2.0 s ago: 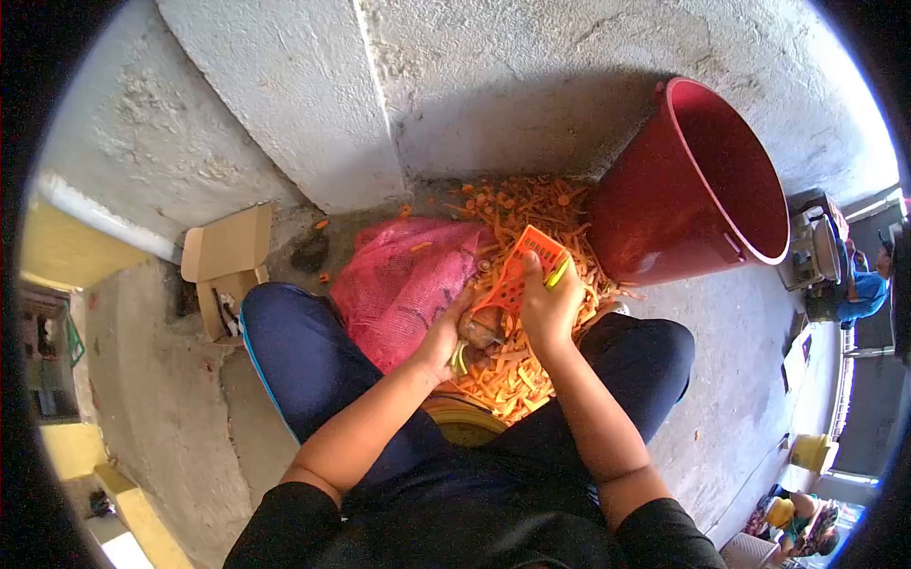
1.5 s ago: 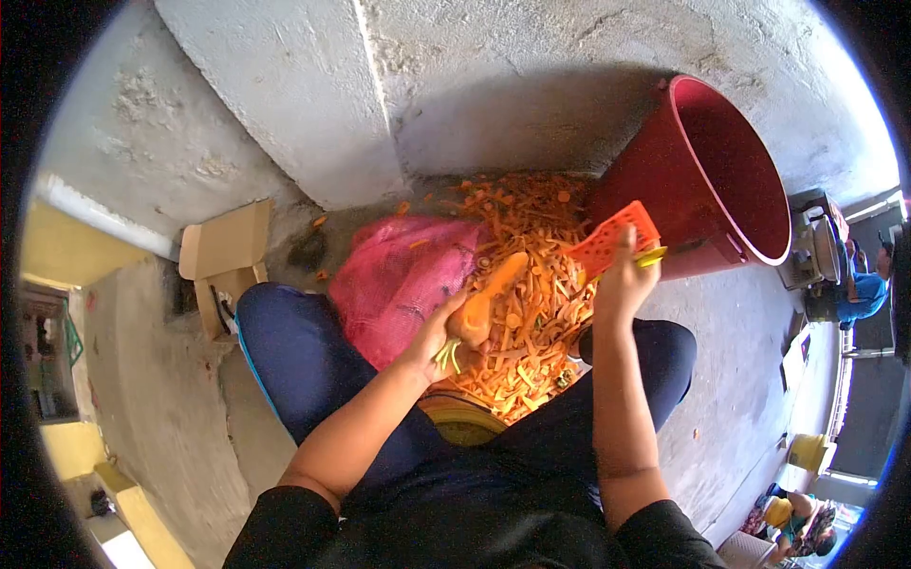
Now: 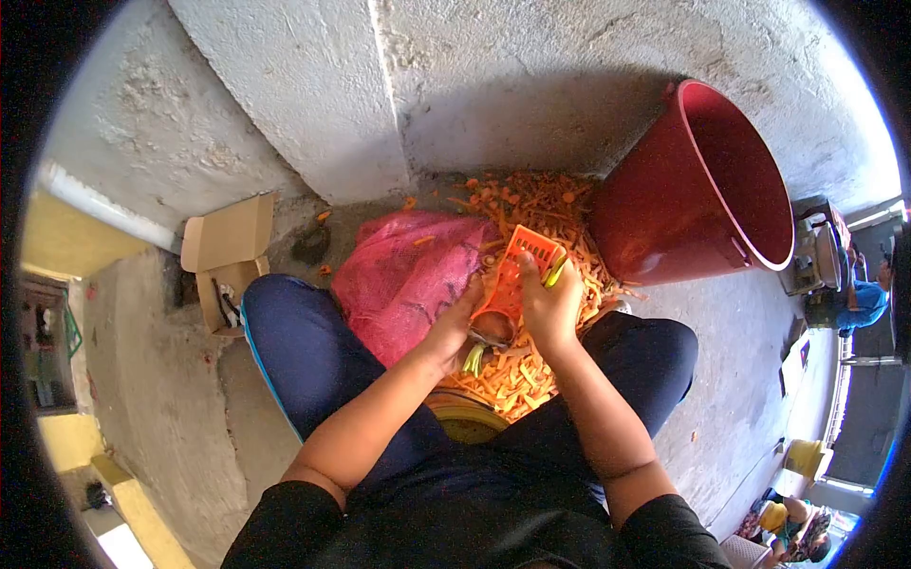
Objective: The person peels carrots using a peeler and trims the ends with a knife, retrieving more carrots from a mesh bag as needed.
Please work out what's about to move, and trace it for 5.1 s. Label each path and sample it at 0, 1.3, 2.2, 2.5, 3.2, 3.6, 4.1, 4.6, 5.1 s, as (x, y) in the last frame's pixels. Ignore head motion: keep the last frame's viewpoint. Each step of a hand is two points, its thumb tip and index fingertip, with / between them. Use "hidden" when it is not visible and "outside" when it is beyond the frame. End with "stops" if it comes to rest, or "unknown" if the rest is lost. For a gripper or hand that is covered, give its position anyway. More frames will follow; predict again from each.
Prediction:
large carrot: (488, 306) (488, 328) (488, 307) (486, 323) (479, 317) (500, 339) (477, 322) (498, 325) (481, 313)
orange plastic peeler: (514, 279) (526, 271) (538, 270) (525, 276) (504, 296) (599, 230) (501, 296) (579, 233) (503, 296)
knife with yellow-green handle: (558, 269) (568, 268) (593, 265) (571, 272) (558, 289) (638, 220) (556, 283) (619, 225) (559, 285)
left hand: (475, 277)/(513, 292) (475, 299)/(501, 310) (473, 293)/(507, 301) (473, 291)/(502, 300) (472, 293)/(499, 302) (478, 312)/(503, 334) (467, 288)/(502, 296) (482, 309)/(505, 324) (472, 294)/(503, 307)
right hand: (523, 257)/(530, 250) (535, 248)/(547, 253) (555, 247)/(553, 240) (541, 250)/(546, 248) (512, 272)/(517, 266) (618, 207)/(618, 213) (509, 271)/(511, 265) (598, 208)/(598, 211) (513, 270)/(515, 263)

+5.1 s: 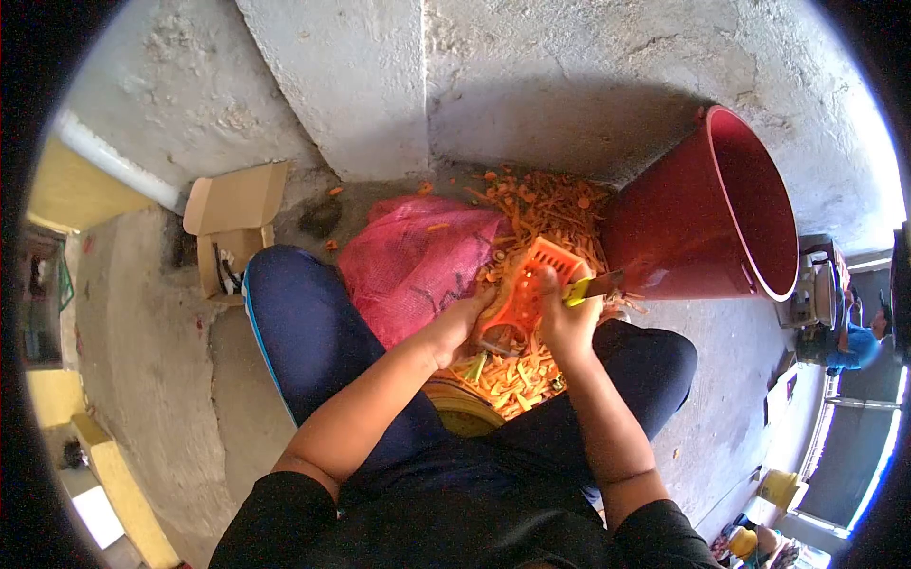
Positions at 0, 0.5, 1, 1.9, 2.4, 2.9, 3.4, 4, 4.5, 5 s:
large carrot: (500, 307) (519, 327) (494, 281) (505, 296) (514, 313) (505, 295) (496, 283) (486, 281) (498, 285) (504, 328)
orange plastic peeler: (528, 293) (623, 234) (535, 284) (573, 276) (565, 268) (590, 259) (539, 279) (525, 282) (523, 275) (624, 226)
knife with yellow-green handle: (585, 289) (659, 238) (595, 288) (638, 277) (614, 268) (650, 262) (595, 268) (584, 274) (571, 265) (656, 237)
left hand: (493, 287)/(521, 303) (503, 309)/(523, 325) (476, 263)/(514, 280) (483, 276)/(515, 286) (495, 291)/(518, 304) (484, 279)/(517, 290) (475, 273)/(505, 281) (474, 268)/(508, 273) (487, 276)/(513, 286) (497, 294)/(521, 319)
right hand: (542, 268)/(544, 261) (643, 215)/(637, 220) (554, 265)/(553, 254) (600, 252)/(594, 243) (586, 242)/(586, 239) (615, 240)/(610, 232) (558, 251)/(553, 243) (544, 257)/(541, 250) (540, 244)/(538, 250) (647, 209)/(642, 220)

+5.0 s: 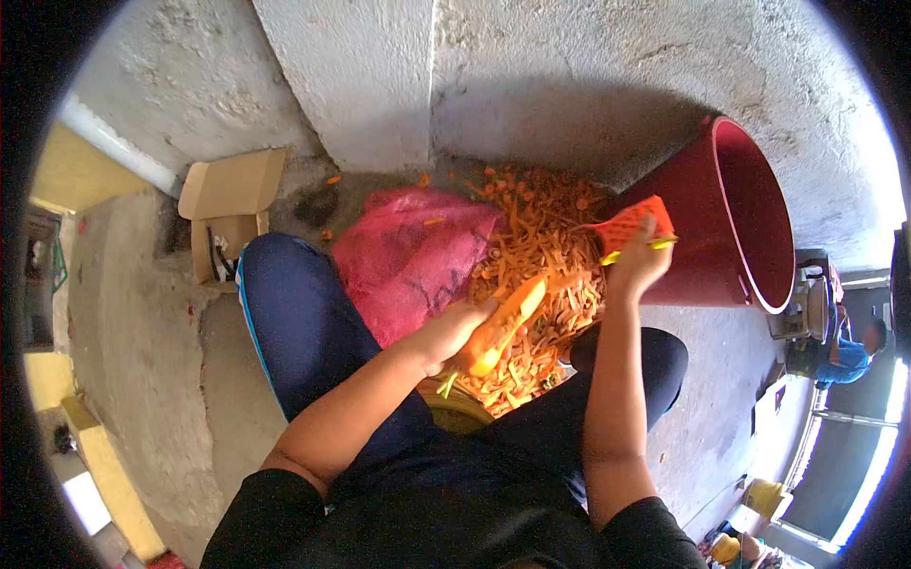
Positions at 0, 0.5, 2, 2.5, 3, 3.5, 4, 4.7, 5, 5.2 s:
large carrot: (501, 327) (491, 312) (494, 293) (490, 302) (490, 312) (491, 302) (488, 299) stops
orange plastic peeler: (626, 230) (535, 269) (531, 284) (516, 281) (534, 259) (622, 233) (557, 261) (518, 279) stops
knife with yellow-green handle: (658, 243) (594, 264) (590, 279) (563, 273) (579, 258) (659, 246) (614, 257) (565, 269) (562, 263) (562, 259)
left hand: (496, 293)/(519, 319) (485, 279)/(515, 300) (488, 282)/(510, 298) (487, 283)/(513, 290) (478, 282)/(504, 296) (501, 313)/(504, 305) (477, 275)/(502, 297) (489, 278)/(516, 286) (482, 271)/(510, 282) (479, 270)/(506, 283)
right hand: (650, 214)/(644, 225) (557, 243)/(555, 239) (549, 259)/(545, 257) (531, 255)/(536, 251) (554, 233)/(556, 237) (644, 218)/(643, 221) (576, 237)/(570, 234) (533, 250)/(536, 250) (533, 242)/(532, 243) (534, 241)/(529, 243)

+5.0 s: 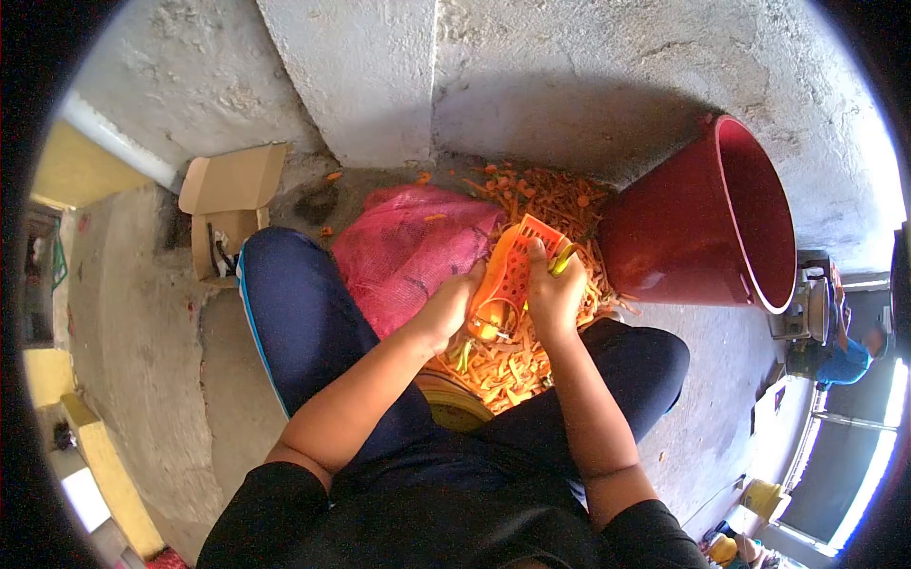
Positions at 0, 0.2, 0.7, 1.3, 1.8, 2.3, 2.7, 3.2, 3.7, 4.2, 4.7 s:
large carrot: (492, 287) (491, 288) (496, 310) (489, 301) (490, 322) (492, 291) (493, 278) (521, 337) (507, 285) (508, 303) (484, 291)
orange plastic peeler: (517, 270) (516, 269) (569, 239) (551, 254) (650, 229) (564, 301) (548, 327) (541, 328) (536, 330) (548, 316) (546, 312)
knife with yellow-green handle: (564, 259) (563, 255) (617, 234) (607, 246) (676, 249) (589, 273) (551, 290) (552, 277) (552, 264) (580, 271) (572, 276)
left hand: (483, 266)/(511, 278) (480, 266)/(507, 279) (487, 282)/(510, 299) (481, 271)/(509, 290) (493, 291)/(512, 320) (506, 298)/(489, 292) (506, 288)/(485, 272) (535, 362)/(532, 324) (493, 289)/(509, 261) (485, 337)/(487, 308) (497, 322)/(499, 295)
right hand: (534, 238)/(533, 239) (535, 237)/(530, 239) (591, 214)/(589, 227) (556, 240)/(564, 230) (669, 219)/(674, 217) (562, 272)/(561, 279) (539, 296)/(543, 293) (502, 315)/(502, 307) (531, 276)/(510, 270) (555, 276)/(551, 271) (548, 280)/(545, 275)

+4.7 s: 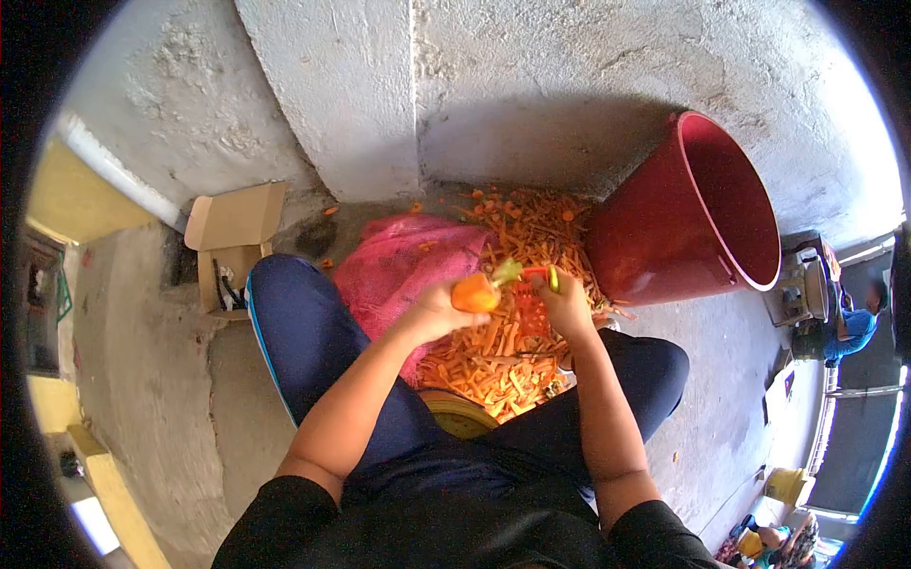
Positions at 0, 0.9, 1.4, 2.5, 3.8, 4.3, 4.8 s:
large carrot: (473, 294) (473, 285) (478, 292) (493, 293) (483, 280) (491, 293) (477, 266)
orange plastic peeler: (532, 310) (521, 343) (522, 349) (568, 262) (519, 341) (510, 341) (524, 336)
knife with yellow-green handle: (552, 275) (509, 299) (510, 303) (610, 249) (508, 288) (511, 289) (515, 290)
left hand: (487, 321)/(486, 297) (490, 311)/(487, 287) (488, 316)/(482, 288) (509, 322)/(507, 295) (486, 300)/(482, 275) (496, 316)/(495, 288) (487, 283)/(478, 257)
right hand: (530, 280)/(528, 277) (506, 311)/(510, 306) (508, 313)/(506, 306) (593, 233)/(585, 232) (509, 301)/(507, 304) (493, 307)/(496, 301) (507, 297)/(515, 303)

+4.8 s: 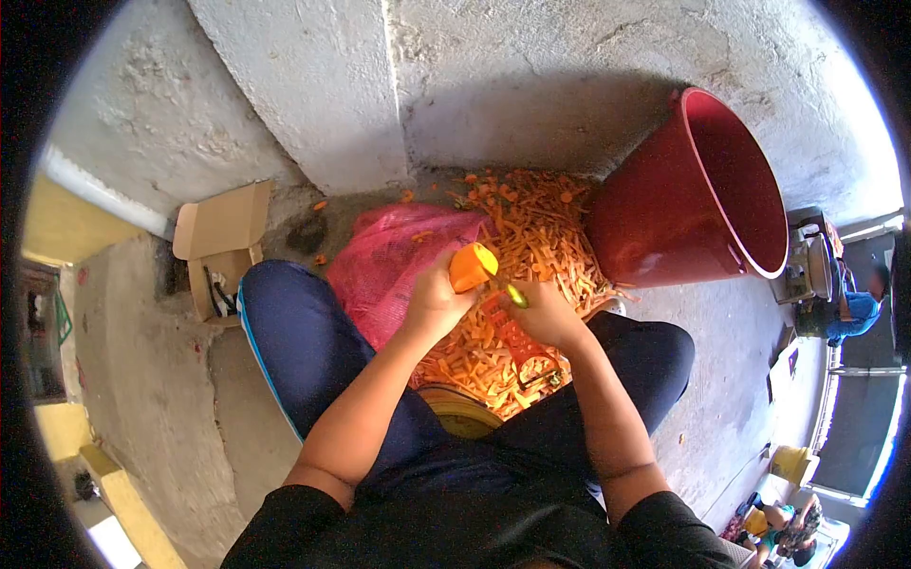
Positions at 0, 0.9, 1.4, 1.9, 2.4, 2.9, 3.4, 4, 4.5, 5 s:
large carrot: (470, 269) (478, 277) (483, 279) (480, 274) (483, 283) (504, 312) (507, 310) (507, 320) (614, 276) hidden
orange plastic peeler: (524, 341) (514, 340) (516, 343) (509, 334) (530, 277) (550, 255) (557, 257) (599, 242) (725, 291) (717, 263)
knife with yellow-green handle: (512, 292) (506, 294) (509, 290) (505, 286) (555, 252) (590, 235) (608, 234) (648, 233) (750, 312) (757, 254)
left hand: (481, 286)/(471, 259) (476, 298)/(473, 272) (479, 298)/(478, 271) (482, 293)/(477, 266) (492, 303)/(487, 277) (504, 332)/(506, 301) (524, 339)/(521, 321) (518, 351)/(517, 323) (619, 289)/(604, 265) (420, 289)/(416, 287)
right hand: (504, 301)/(513, 305) (501, 306)/(503, 311) (501, 304)/(504, 308) (497, 296)/(502, 303) (540, 252)/(542, 266) (575, 223)/(562, 231) (582, 222)/(569, 221) (628, 219)/(615, 220) (748, 288)/(739, 278) (741, 233)/(731, 232)

